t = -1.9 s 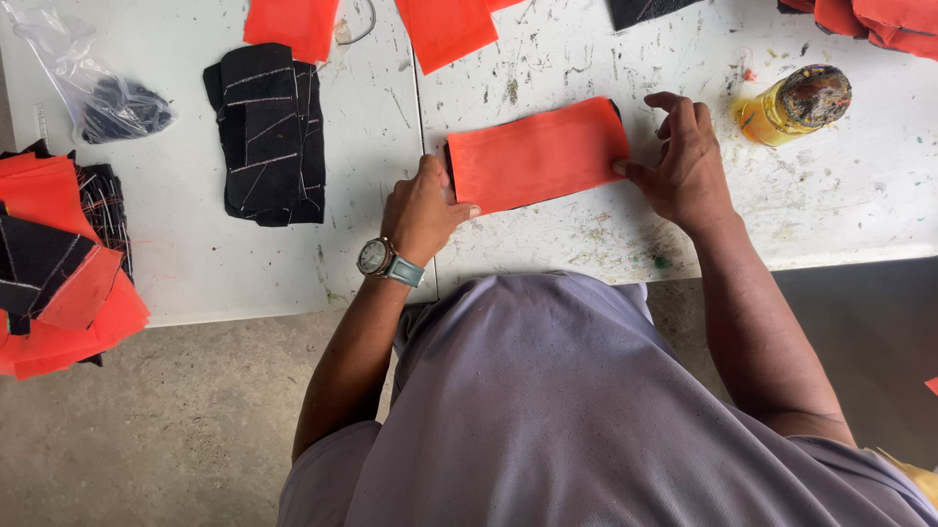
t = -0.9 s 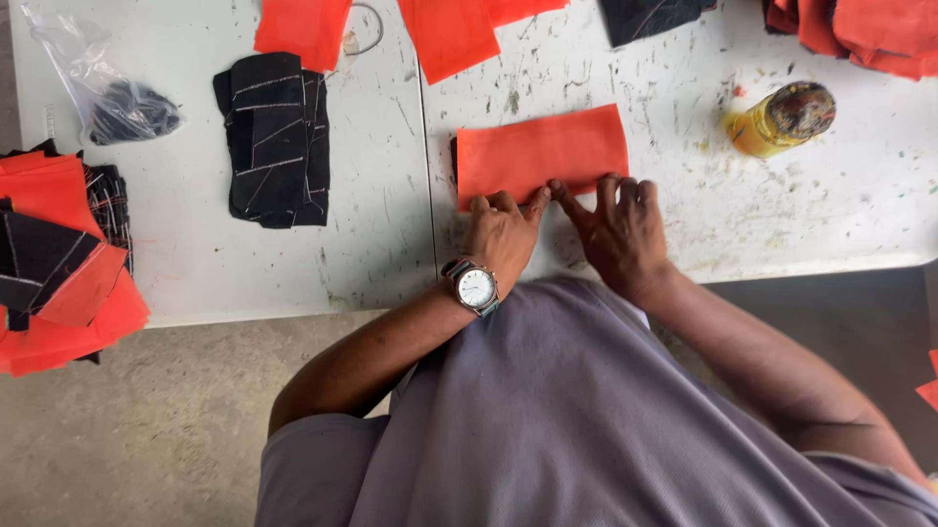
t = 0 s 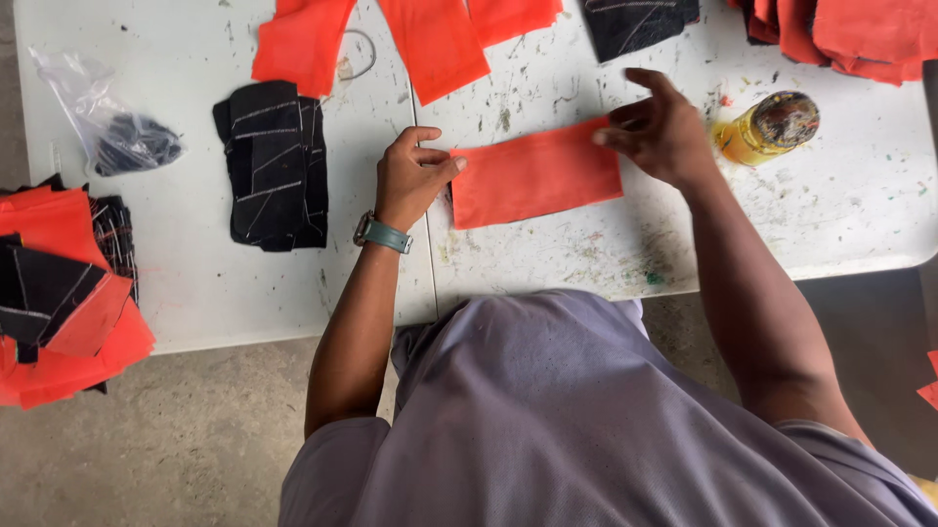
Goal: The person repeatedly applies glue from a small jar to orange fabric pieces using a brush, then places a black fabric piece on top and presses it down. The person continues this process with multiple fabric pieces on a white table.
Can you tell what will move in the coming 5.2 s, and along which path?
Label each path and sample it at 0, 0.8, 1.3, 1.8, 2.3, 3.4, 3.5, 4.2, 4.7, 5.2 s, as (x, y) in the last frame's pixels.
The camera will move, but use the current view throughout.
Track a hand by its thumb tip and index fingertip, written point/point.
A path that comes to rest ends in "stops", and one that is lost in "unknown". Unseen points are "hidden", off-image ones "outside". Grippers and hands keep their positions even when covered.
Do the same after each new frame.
orange fabric piece with black patchwork backing: (535, 174) (527, 170) (529, 177) (528, 169) (541, 157) (536, 146) (532, 147) (537, 145) (538, 147) (511, 147)
left hand: (451, 163)/(435, 144) (516, 141)/(510, 139) (494, 143)/(479, 146) (492, 139)/(485, 134) (468, 158)/(454, 132) (452, 128)/(417, 103) (468, 110)/(445, 91) (584, 169)/(611, 141) (580, 173)/(584, 149) (542, 151)/(540, 132)
right hand: (607, 138)/(633, 78) (570, 126)/(580, 75) (541, 144)/(541, 108) (536, 130)/(536, 90) (500, 180)/(500, 154) (518, 220)/(508, 166) (590, 129)/(612, 73) (605, 107)/(617, 71) (623, 82)/(623, 81) (573, 146)/(551, 118)

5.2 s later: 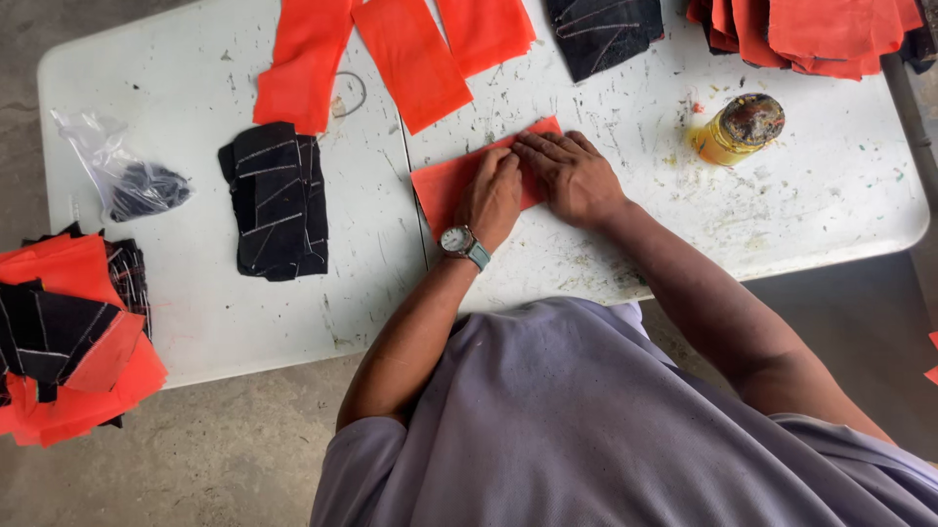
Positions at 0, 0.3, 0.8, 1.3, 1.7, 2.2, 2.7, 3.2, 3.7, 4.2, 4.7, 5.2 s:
orange fabric piece with black patchwork backing: (488, 173) (491, 174) (489, 179) (497, 171) (519, 176) (517, 173) (514, 174) (520, 177) (524, 176) (525, 168) (531, 164) (536, 170)
small yellow glue jar: (739, 130) (739, 130) (739, 130) (739, 130) (590, 130) (545, 102) (564, 133) (588, 102) (545, 81) (578, 80) (536, 191) (602, 86)
left hand: (519, 174)/(516, 156) (521, 175)/(503, 139) (454, 199)/(415, 163) (496, 199)/(493, 160) (533, 207)/(525, 164) (535, 205)/(529, 163) (533, 198)/(525, 157) (509, 212)/(508, 151) (502, 221)/(506, 151) (502, 224)/(508, 154) (500, 225)/(508, 150) (500, 225)/(508, 147)
right hand: (546, 168)/(523, 143) (542, 176)/(525, 134) (533, 168)/(534, 120) (704, 169)/(772, 115) (576, 160)/(600, 89) (536, 124)/(536, 65) (569, 143)/(566, 85) (580, 131)/(591, 61) (535, 113)/(525, 49) (572, 131)/(571, 73) (543, 208)/(527, 158) (589, 128)/(589, 69)

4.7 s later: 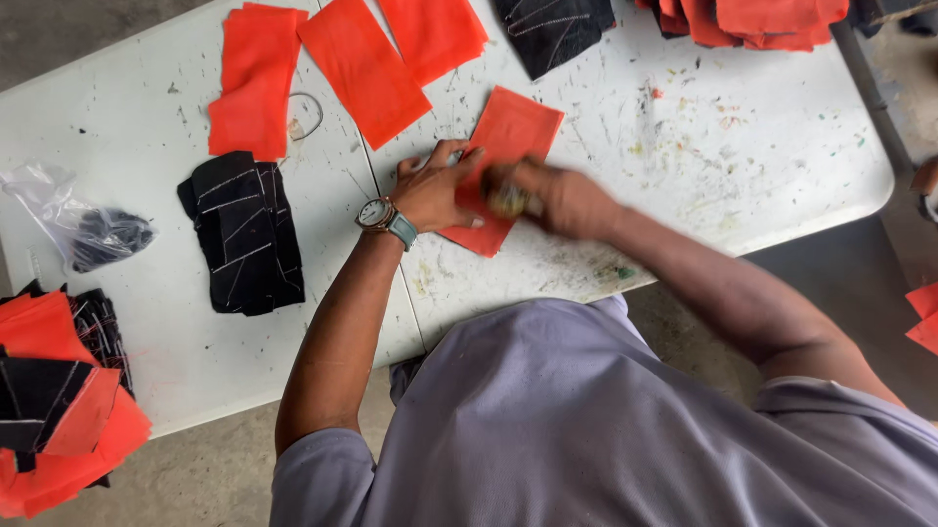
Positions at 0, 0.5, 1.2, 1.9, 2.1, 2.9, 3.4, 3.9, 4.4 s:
small yellow glue jar: (509, 192) (562, 78) (540, 115) (511, 219) (506, 219) (521, 198) (551, 77) (525, 137) (515, 189)
right hand: (517, 208)/(493, 161) (554, 122)/(545, 63) (538, 166)/(521, 113) (524, 225)/(492, 182) (529, 231)/(499, 190) (534, 214)/(501, 175) (550, 110)/(543, 45) (528, 170)/(502, 118) (522, 226)/(500, 172)

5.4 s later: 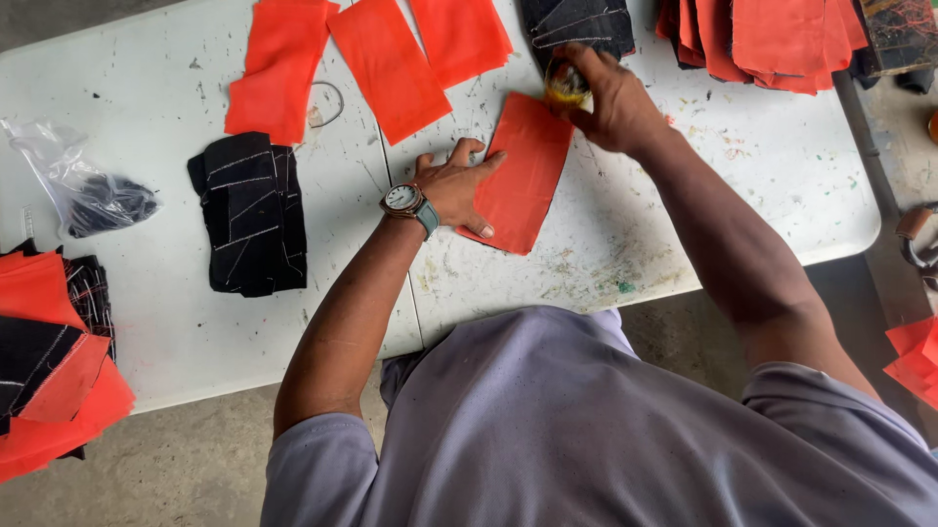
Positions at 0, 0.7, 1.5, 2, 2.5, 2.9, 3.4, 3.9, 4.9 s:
orange fabric piece with black patchwork backing: (519, 173) (516, 171) (491, 166) (514, 171) (516, 166) (517, 168) (518, 169) (517, 167) (551, 176)
small yellow glue jar: (567, 86) (556, 138) (568, 171) (577, 103) (588, 113) (600, 155) (600, 127) (598, 132) (611, 107)
left hand: (484, 246)/(500, 156) (484, 244)/(500, 155) (516, 215)/(473, 198) (533, 199)/(533, 162) (540, 203)/(530, 156) (541, 205)/(530, 156) (548, 205)/(528, 160) (546, 195)/(520, 149) (545, 220)/(545, 154)
right hand: (561, 123)/(553, 64) (556, 169)/(538, 112) (574, 200)/(549, 149) (575, 144)/(564, 84) (586, 163)/(574, 105) (598, 188)/(591, 134) (588, 172)/(591, 108) (587, 158)/(589, 97) (598, 140)/(606, 75)

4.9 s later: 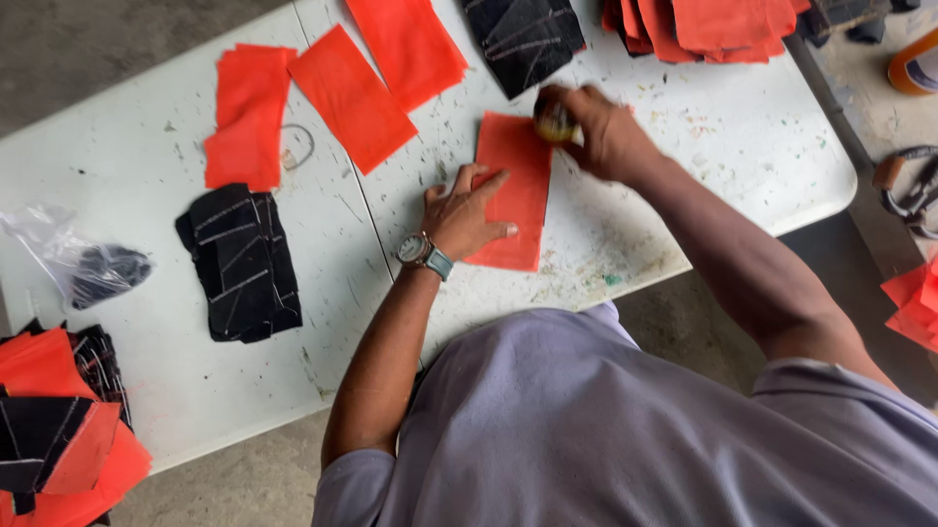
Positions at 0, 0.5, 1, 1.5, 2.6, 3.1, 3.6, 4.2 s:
orange fabric piece with black patchwork backing: (511, 192) (511, 193) (516, 191) (519, 187) (512, 165) stops
small yellow glue jar: (555, 119) (522, 128) (542, 155) (544, 165) (550, 190) (567, 213) (554, 130) (547, 222)
left hand: (513, 235)/(503, 172) (516, 232)/(497, 170) (526, 226)/(497, 165) (529, 243)/(497, 165) (522, 243)/(497, 165) (525, 239)/(496, 161) (514, 217)/(495, 176) (506, 216)/(501, 176)
right hand: (551, 151)/(545, 90) (533, 149)/(518, 88) (549, 168)/(534, 110) (551, 185)/(533, 128) (556, 209)/(536, 160) (577, 220)/(555, 175) (559, 154)/(552, 92) (564, 226)/(546, 173)

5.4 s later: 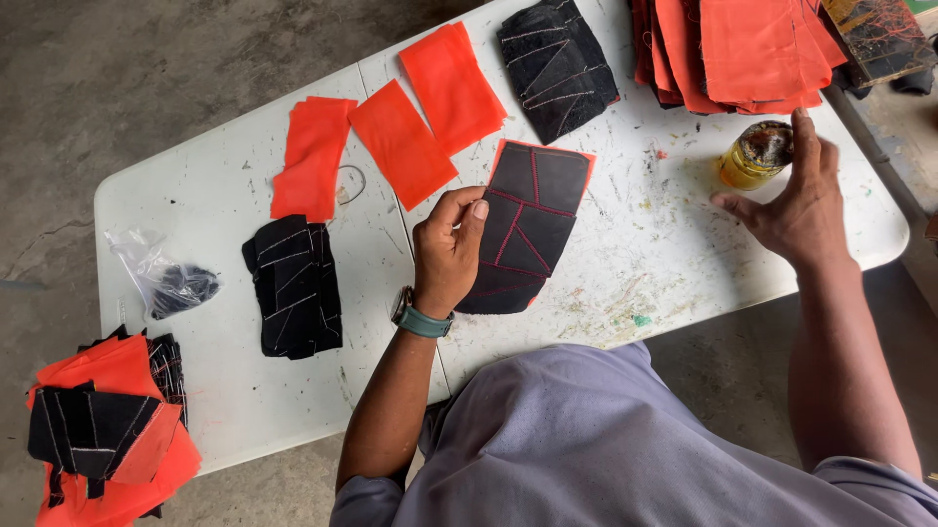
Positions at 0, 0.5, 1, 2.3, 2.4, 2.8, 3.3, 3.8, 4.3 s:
orange fabric piece with black patchwork backing: (520, 228) (507, 210) (745, 9) (747, 19) stops
black patchwork piece with red stitching: (557, 70) (557, 70) (557, 70) (530, 77) (532, 96) (509, 128) (552, 224) (500, 273) (500, 273)
orange fabric piece: (403, 143) (403, 143) (403, 143) (403, 143) (403, 143) (403, 143) (382, 155) (393, 187) (428, 230)
left hand: (482, 206)/(484, 193) (489, 205)/(488, 196) (474, 263)/(470, 246) (457, 71)/(460, 64) (446, 83)/(454, 78) (417, 161)/(433, 161) (441, 200)/(429, 184) (374, 192)/(384, 196) (367, 240)/(401, 211)
right hand: (713, 205)/(807, 114) (513, 324)/(529, 222) (801, 2)/outside (570, 144)/(579, 92) (573, 147)/(580, 99) (677, 152)/(584, 150) (551, 243)/(530, 219) (471, 220)/(488, 166) (508, 186)/(504, 167)

